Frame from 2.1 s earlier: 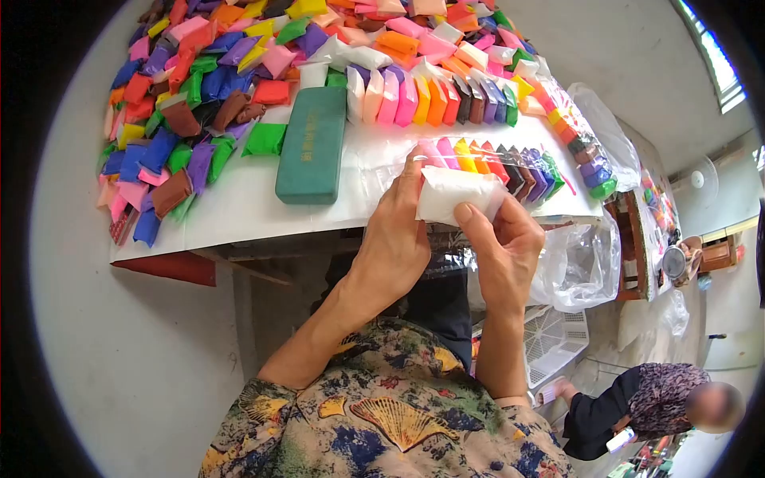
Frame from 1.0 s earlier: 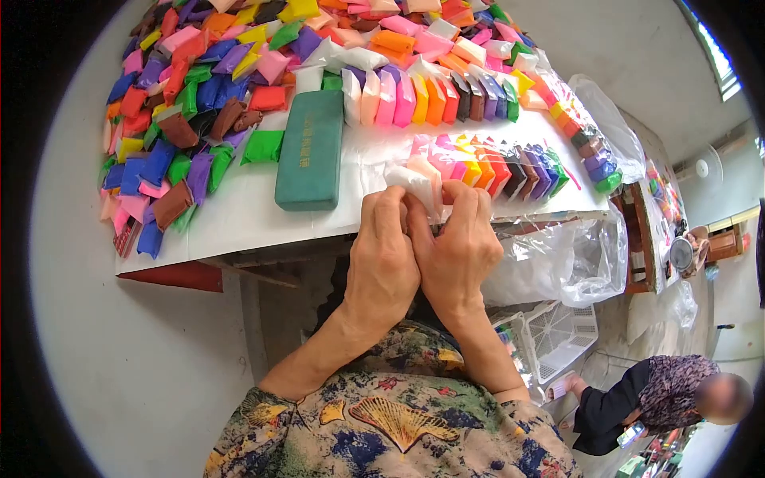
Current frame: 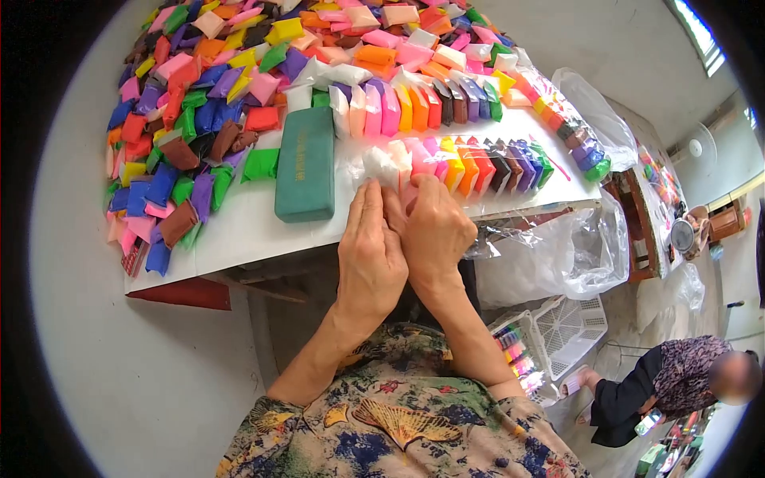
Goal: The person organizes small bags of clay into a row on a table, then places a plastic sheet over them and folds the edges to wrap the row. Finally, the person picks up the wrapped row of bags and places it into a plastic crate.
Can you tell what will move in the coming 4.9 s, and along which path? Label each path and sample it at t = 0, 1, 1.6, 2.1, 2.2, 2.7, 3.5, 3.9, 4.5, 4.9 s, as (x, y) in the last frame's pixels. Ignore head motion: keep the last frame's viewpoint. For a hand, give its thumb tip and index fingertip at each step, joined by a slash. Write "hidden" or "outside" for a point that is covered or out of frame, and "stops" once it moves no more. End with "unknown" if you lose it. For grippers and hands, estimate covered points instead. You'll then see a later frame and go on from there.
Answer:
row of multicolored clay bags: (469, 165) (469, 165) (469, 165) (469, 165) (469, 165) (469, 165) (469, 165) (469, 165) (457, 153) (450, 155)
clear plastic wrapper: (464, 179) (462, 179) (463, 185) (463, 187) (463, 185) (463, 183) (464, 187) stops
left hand: (380, 225)/(373, 181) (408, 207)/(378, 158) (409, 206)/(380, 158) (408, 211)/(380, 161) (408, 211)/(381, 161) (405, 210)/(381, 163) (391, 198)/(380, 172) (391, 204)/(391, 181) (549, 167)/(534, 103) (542, 169)/(520, 131)
right hand: (389, 188)/(415, 196) (429, 187)/(440, 188) (467, 179)/(479, 189) (482, 189)/(485, 194) (492, 185)/(496, 189) (502, 171)/(503, 175) (559, 177)/(576, 172) (547, 189)/(561, 182) (550, 194)/(562, 190) (557, 185)/(560, 187)

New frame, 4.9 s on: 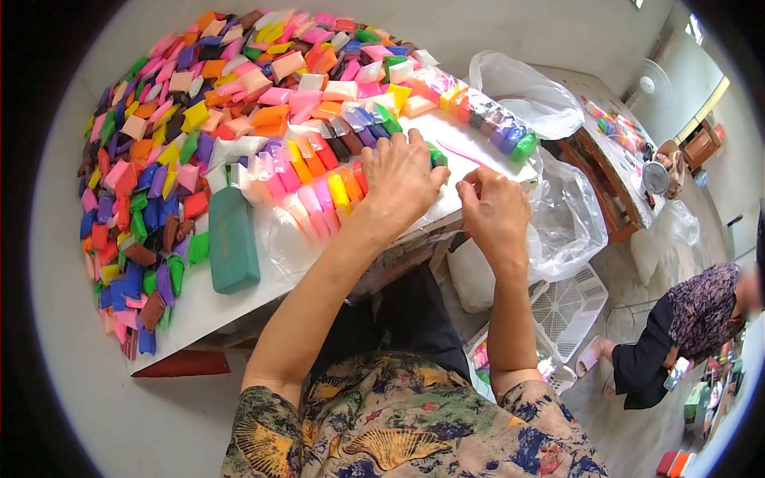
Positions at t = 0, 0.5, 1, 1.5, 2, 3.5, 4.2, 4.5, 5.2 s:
row of multicolored clay bags: (356, 189) (355, 192) (358, 192) (340, 199) (338, 198) (354, 199) stops
clear plastic wrapper: (373, 219) (370, 221) (368, 225) (350, 234) (345, 228) (350, 227) (361, 237) (361, 237) (363, 213)
left hand: (444, 174)/(411, 142) (433, 176)/(414, 148) (435, 181)/(412, 149) (294, 257)/(240, 223) (286, 241)/(255, 220) (278, 257)/(247, 225) (262, 258)/(241, 235) (346, 325)/(314, 240) (380, 216)/(340, 134)
right hand: (462, 184)/(470, 184) (471, 198)/(474, 201) (470, 197)/(473, 201) (443, 179)/(460, 171) (318, 227)/(313, 188) (287, 210)/(268, 156) (409, 240)/(415, 193) (440, 259)/(424, 228) (438, 218)/(440, 212)

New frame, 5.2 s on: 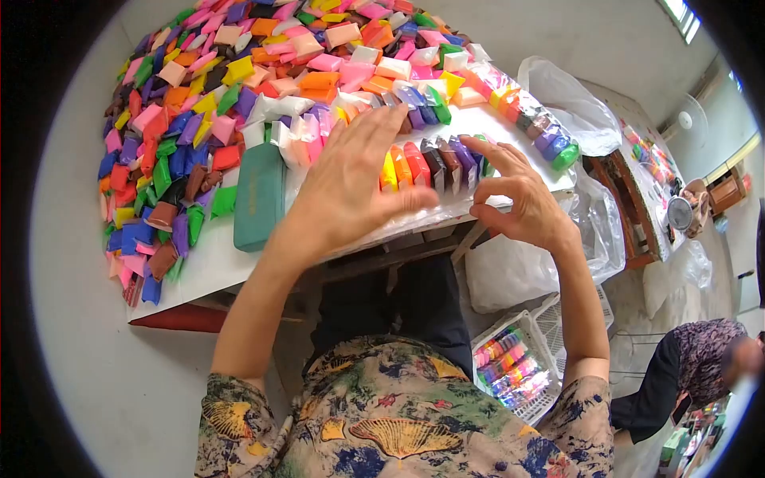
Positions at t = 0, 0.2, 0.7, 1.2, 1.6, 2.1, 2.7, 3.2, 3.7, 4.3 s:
clear plastic wrapper: (406, 191) (408, 189) (404, 192) (403, 188) (403, 181) stops
left hand: (428, 196)/(400, 107) (435, 221)/(414, 152) (391, 205)/(394, 182) (391, 192)/(387, 185) (386, 181)/(381, 178) (382, 164)/(365, 171) (373, 158)/(354, 155) (370, 167)/(355, 168) (377, 170)/(357, 166) (378, 170)/(356, 167)
right hand: (480, 210)/(483, 204) (480, 202)/(481, 196) (473, 174)/(474, 171) (472, 173)/(475, 171) (475, 163)/(476, 163) (467, 150)/(474, 152) (456, 154)/(475, 148) (457, 138)/(475, 140) (413, 155)/(464, 137) (489, 155)/(494, 152)

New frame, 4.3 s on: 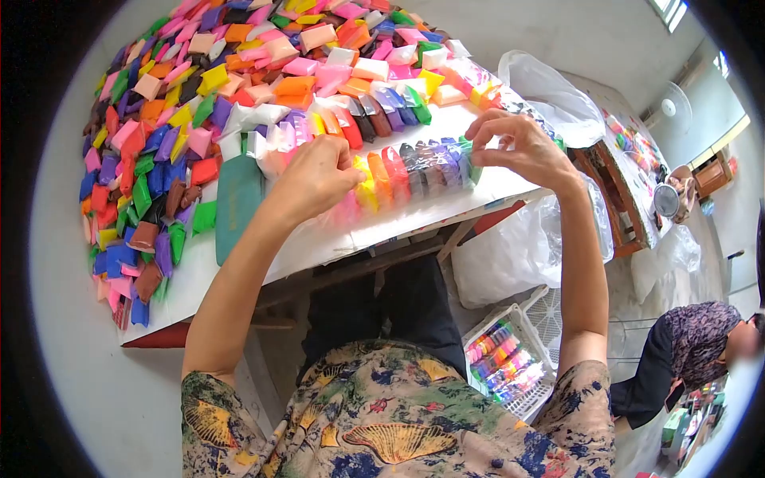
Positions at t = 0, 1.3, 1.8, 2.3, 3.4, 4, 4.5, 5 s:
clear plastic wrapper: (385, 182) (383, 184) (386, 196) (373, 196) stops
left hand: (358, 177)/(335, 176) (355, 176)/(336, 179) (365, 175)/(350, 181) (310, 247)/(290, 192) (296, 206)/(293, 208) (295, 205)/(292, 205) (295, 205)/(300, 209) (295, 203)/(301, 206)
right hand: (472, 156)/(477, 153) (443, 163)/(436, 156) (387, 162)/(372, 162) (371, 171)/(364, 162) (363, 175)/(357, 165) (365, 176)/(365, 167) stops

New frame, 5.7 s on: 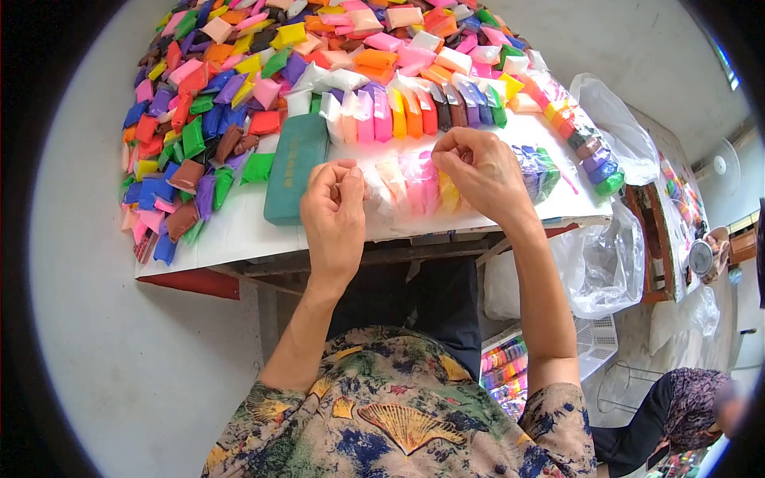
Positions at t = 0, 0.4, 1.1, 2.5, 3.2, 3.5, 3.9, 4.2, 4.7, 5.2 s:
white clay bag: hidden hidden hidden (388, 173) (393, 166) (394, 167) (393, 161) (396, 158) (392, 160) hidden
row of multicolored clay bags: (457, 180) (457, 180) (457, 180) (470, 168) (475, 165) (476, 167) (478, 164) (481, 165) (476, 167) (482, 163)
clear plastic wrapper: (449, 183) (448, 182) (459, 180) (468, 171) (473, 168) (472, 168) (474, 166) (479, 167) (473, 168) (484, 163)
left hand: (356, 171)/(360, 184) (357, 182)/(348, 196) (357, 184)/(345, 194) (402, 191)/(387, 156) (408, 195)/(394, 152) (388, 204)/(357, 170) (403, 191)/(378, 168) (402, 184)/(384, 175) (374, 193)/(355, 170) (480, 189)/(468, 134)
right hand: (443, 157)/(441, 158) (440, 160)/(442, 160) (410, 190)/(402, 180) (525, 150)/(534, 162) (539, 189)/(534, 143) (549, 201)/(545, 145) (548, 201)/(544, 151) (547, 204)/(546, 153) (557, 207)/(552, 145) (521, 193)/(532, 144)

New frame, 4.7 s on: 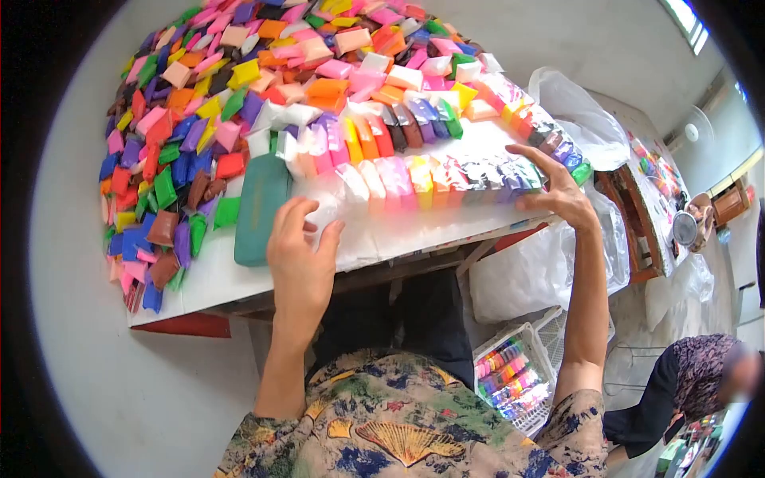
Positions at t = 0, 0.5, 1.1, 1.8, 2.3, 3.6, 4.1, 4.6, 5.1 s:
white clay bag: (353, 189) hidden hidden hidden (340, 211) hidden hidden hidden hidden
row of multicolored clay bags: (436, 183) (442, 179) (436, 198) (438, 204) (430, 208) (442, 206) (439, 218) (584, 336) (527, 400)
clear plastic wrapper: (433, 185) (441, 179) (435, 199) (436, 205) (428, 208) (437, 206) (425, 214) (584, 333) (527, 399)
left hand: (336, 226)/(316, 205) (439, 207)/(422, 152) (412, 231)/(408, 179) (407, 228)/(408, 196) (336, 230)/(323, 201) (388, 232)/(388, 199) (338, 246)/(321, 210) (368, 252)/(363, 224) (359, 236)/(344, 205)
right hand: (521, 211)/(510, 148) (482, 203)/(487, 152) (497, 218)/(519, 175) (487, 207)/(486, 191) (525, 203)/(523, 190) (490, 212)/(495, 201) (460, 235)/(450, 176) (583, 363)/(585, 340) (515, 407)/(513, 405)

